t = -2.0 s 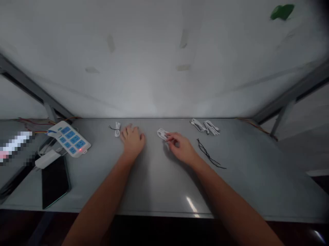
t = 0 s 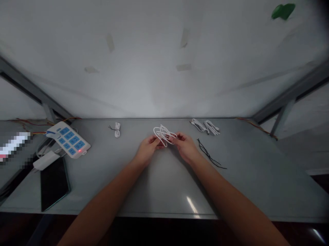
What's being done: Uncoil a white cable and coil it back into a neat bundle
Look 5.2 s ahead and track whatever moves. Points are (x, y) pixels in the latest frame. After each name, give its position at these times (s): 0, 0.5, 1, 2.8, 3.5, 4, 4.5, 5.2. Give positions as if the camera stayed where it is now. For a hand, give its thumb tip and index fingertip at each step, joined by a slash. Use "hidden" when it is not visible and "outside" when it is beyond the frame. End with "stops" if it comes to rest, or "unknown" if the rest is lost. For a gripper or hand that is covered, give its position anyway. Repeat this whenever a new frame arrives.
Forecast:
white cable: (163, 135) (163, 136) (162, 137) hidden (163, 126) (162, 129) (163, 123) (163, 123)
left hand: (163, 137)/(164, 138) (160, 134)/(157, 137) (154, 130)/(160, 136) unknown

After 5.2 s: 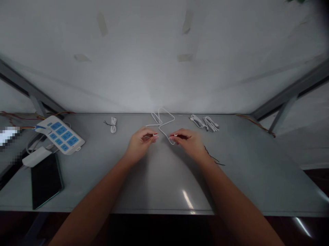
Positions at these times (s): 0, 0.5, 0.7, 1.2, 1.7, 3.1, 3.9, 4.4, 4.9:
white cable: (161, 119) (160, 117) (163, 119) (162, 122) (163, 123) (165, 132) (161, 142) (163, 149) (162, 144)
left hand: (158, 137)/(157, 136) (160, 139)/(161, 137) (154, 133)/(154, 133) (151, 140)/(151, 131) (138, 130)/(141, 127) (144, 130)/(144, 129) (148, 123)/(150, 131) (163, 137)/(163, 141) (166, 137)/(162, 140)
right hand: (170, 137)/(169, 137) (170, 138)/(168, 138) (173, 134)/(173, 138) (176, 149)/(177, 150) (177, 154)/(180, 153) (177, 142)/(181, 147) (169, 140)/(170, 144) (167, 140)/(170, 145) (165, 138)/(169, 142)

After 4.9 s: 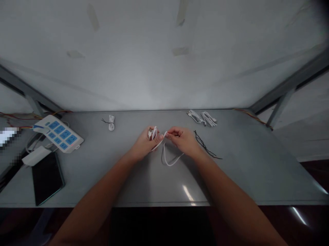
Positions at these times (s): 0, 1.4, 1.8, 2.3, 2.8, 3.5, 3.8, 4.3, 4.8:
white cable: (160, 140) (158, 138) (144, 126) (150, 133) (156, 137) (156, 139) (156, 140) (160, 141) (157, 139)
left hand: (164, 133)/(160, 137) (163, 139)/(159, 145) (146, 119)/(145, 125) (156, 127)/(155, 130) (161, 130)/(158, 140) (159, 129)/(161, 139) (160, 130)/(161, 136) (159, 130)/(163, 139) (161, 131)/(162, 139)
right hand: (163, 134)/(167, 138) (164, 139)/(168, 141) (171, 128)/(169, 128) (163, 138)/(162, 137) (162, 137)/(164, 137) (163, 134)/(163, 134) (157, 140)/(157, 133) (161, 136)/(163, 128) (159, 139)/(163, 141)

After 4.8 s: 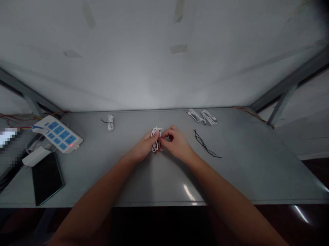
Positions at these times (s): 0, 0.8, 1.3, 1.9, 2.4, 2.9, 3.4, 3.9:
left hand: (160, 131)/(162, 138) (163, 133)/(162, 134) (167, 140)/(161, 136) (160, 132)/(162, 137) (157, 129)/(160, 135) (152, 125)/(155, 129) (161, 137)/(163, 130) (157, 133)/(162, 131)
right hand: (159, 139)/(162, 140) (161, 137)/(166, 128) (161, 134)/(163, 132) (161, 136)/(161, 131) (162, 136)/(163, 131) (165, 136)/(165, 130) (162, 137)/(164, 135) (164, 133)/(169, 132)

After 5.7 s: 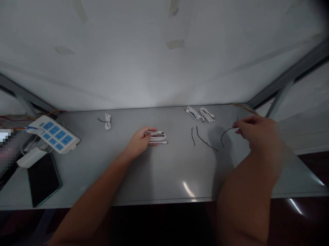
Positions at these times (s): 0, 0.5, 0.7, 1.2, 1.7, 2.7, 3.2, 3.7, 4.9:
white cable: (156, 137) (158, 133) (158, 130) (159, 132) (156, 130) (153, 132) (152, 133) stops
black twist tie: hidden (176, 113) (166, 123) (159, 120) (148, 119) (152, 136) stops
left hand: (153, 134)/(158, 131) (154, 131)/(155, 125) (154, 131)/(155, 122) (155, 133)/(157, 124) (151, 131)/(154, 122) (154, 129)/(155, 126) (154, 131)/(155, 129) stops

